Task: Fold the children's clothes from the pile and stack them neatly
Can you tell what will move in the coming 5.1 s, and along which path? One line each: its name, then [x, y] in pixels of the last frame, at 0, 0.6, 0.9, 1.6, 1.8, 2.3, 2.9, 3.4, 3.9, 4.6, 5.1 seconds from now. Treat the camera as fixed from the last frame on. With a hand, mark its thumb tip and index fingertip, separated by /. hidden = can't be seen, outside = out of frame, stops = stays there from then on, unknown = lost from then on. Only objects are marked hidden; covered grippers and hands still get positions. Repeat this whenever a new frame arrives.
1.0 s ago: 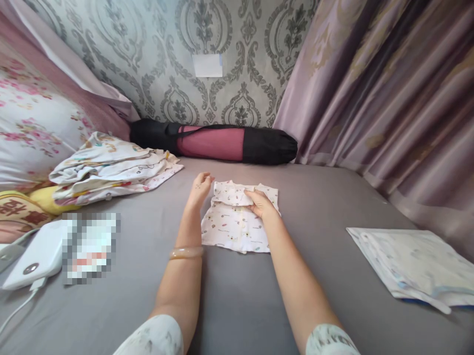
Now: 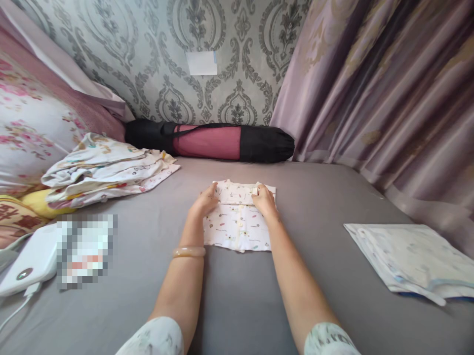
left hand: [215, 199]/[218, 183] [228, 190]/[233, 181] [235, 191]/[235, 189] [229, 195]/[229, 188] [227, 193]/[227, 184] [211, 188]/[210, 181] [205, 191]/[205, 184] [204, 190]/[204, 185] [203, 191]/[205, 185] [208, 187]/[211, 179] [219, 195]/[224, 192]
right hand: [254, 196]/[255, 190] [237, 195]/[236, 183] [233, 201]/[233, 188] [241, 196]/[245, 188] [248, 192]/[253, 185] [256, 190]/[264, 185] [228, 192]/[231, 183] [220, 189]/[225, 181] [212, 190]/[218, 180] [229, 183]/[234, 175] [246, 189]/[252, 183]

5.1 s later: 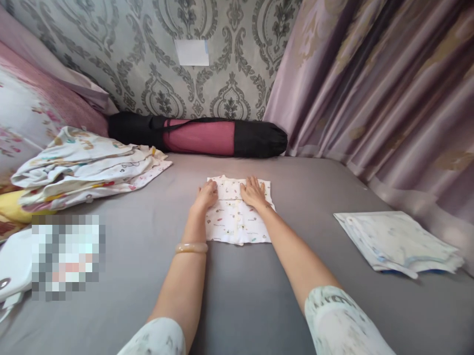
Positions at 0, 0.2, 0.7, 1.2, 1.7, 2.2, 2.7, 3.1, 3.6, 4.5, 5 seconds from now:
white patterned baby shirt: [236, 210] [237, 211] [237, 211] [238, 212] [240, 212] [240, 212] [241, 197] [241, 190] stops
left hand: [216, 191]/[220, 188] [222, 188]/[219, 185] [204, 210]/[199, 209] [204, 215]/[199, 217] [198, 226]/[209, 219] [203, 225]/[210, 223] [211, 194]/[212, 196] [213, 178]/[213, 182] [212, 185]/[217, 182] [236, 183]/[237, 176] [238, 190]/[237, 182]
right hand: [243, 184]/[247, 178] [245, 196]/[248, 183] [269, 235]/[264, 217] [279, 226]/[279, 229] [289, 237]/[273, 226] [285, 231]/[266, 225] [275, 203]/[267, 200] [269, 184]/[268, 187] [270, 189]/[269, 185] [250, 184]/[248, 173] [241, 191]/[238, 182]

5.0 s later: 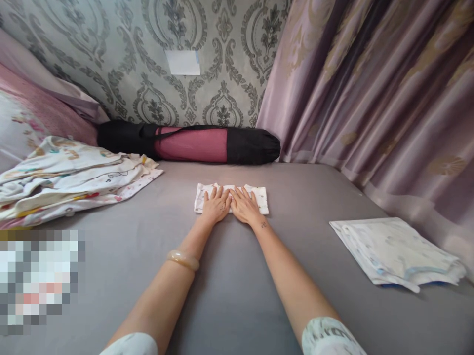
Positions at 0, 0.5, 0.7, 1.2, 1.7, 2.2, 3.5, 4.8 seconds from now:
left hand: [230, 199]/[229, 190] [226, 197]/[221, 188] [225, 197]/[221, 188] [218, 194]/[212, 187] [210, 194]/[202, 187] [216, 192]/[209, 183] [208, 195]/[209, 187] [192, 191]/[196, 186]
right hand: [232, 200]/[230, 190] [236, 199]/[234, 189] [236, 199]/[235, 189] [243, 197]/[243, 188] [253, 197]/[258, 189] [250, 194]/[254, 186] [237, 196]/[241, 188] [213, 197]/[217, 187]

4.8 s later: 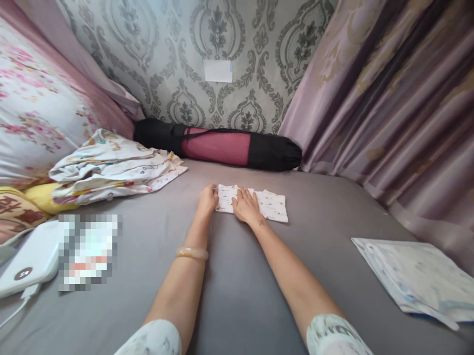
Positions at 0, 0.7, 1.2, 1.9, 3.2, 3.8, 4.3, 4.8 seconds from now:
left hand: [214, 191]/[217, 186] [210, 191]/[215, 185] [208, 191]/[213, 184] [229, 197]/[235, 187] [243, 199]/[241, 191] [239, 196]/[237, 190] [229, 190]/[231, 187] [228, 185]/[230, 185]
right hand: [234, 198]/[238, 189] [223, 197]/[228, 188] [215, 197]/[217, 186] [235, 200]/[235, 192] [260, 199]/[260, 193] [269, 199]/[268, 193] [279, 199]/[273, 193] [278, 197]/[274, 195]

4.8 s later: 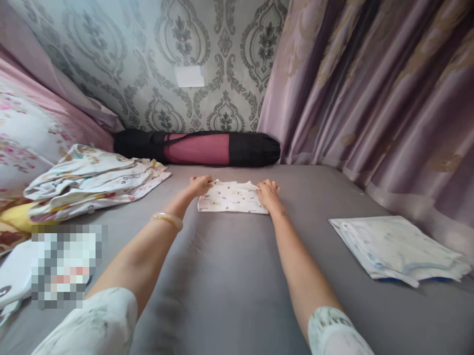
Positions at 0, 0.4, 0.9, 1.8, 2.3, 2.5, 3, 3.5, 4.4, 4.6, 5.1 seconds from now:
white patterned baby shirt: [233, 197] [235, 185] [232, 218] stops
left hand: [210, 185]/[213, 184] [206, 179]/[209, 178] [202, 226]/[209, 226] [231, 218]/[232, 204] [232, 219]/[231, 205] [232, 223]/[230, 206] [221, 213]/[223, 200] [224, 213]/[225, 203] [225, 214]/[221, 203] [225, 214]/[221, 203] [221, 212]/[216, 203]
right hand: [259, 190]/[256, 189] [268, 186]/[261, 184] [272, 226]/[260, 226] [234, 216]/[231, 203] [235, 215]/[231, 203] [236, 214]/[234, 202] [231, 213]/[230, 199] [229, 216]/[227, 203] [241, 214]/[240, 203] [241, 214]/[241, 203] [244, 213]/[245, 203]

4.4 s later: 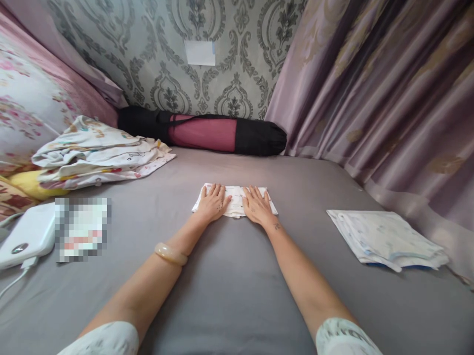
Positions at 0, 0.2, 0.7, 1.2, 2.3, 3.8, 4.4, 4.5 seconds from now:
left hand: [229, 197]/[225, 187] [229, 197]/[225, 187] [226, 195]/[220, 187] [217, 193]/[212, 185] [209, 190]/[214, 184] [196, 186]/[202, 178] [191, 185]/[196, 178] [191, 184]/[196, 178]
right hand: [245, 198]/[244, 189] [245, 198]/[245, 188] [248, 197]/[249, 189] [257, 196]/[262, 188] [237, 196]/[238, 186] [210, 193]/[215, 184] [200, 194]/[204, 183] [197, 196]/[203, 185]

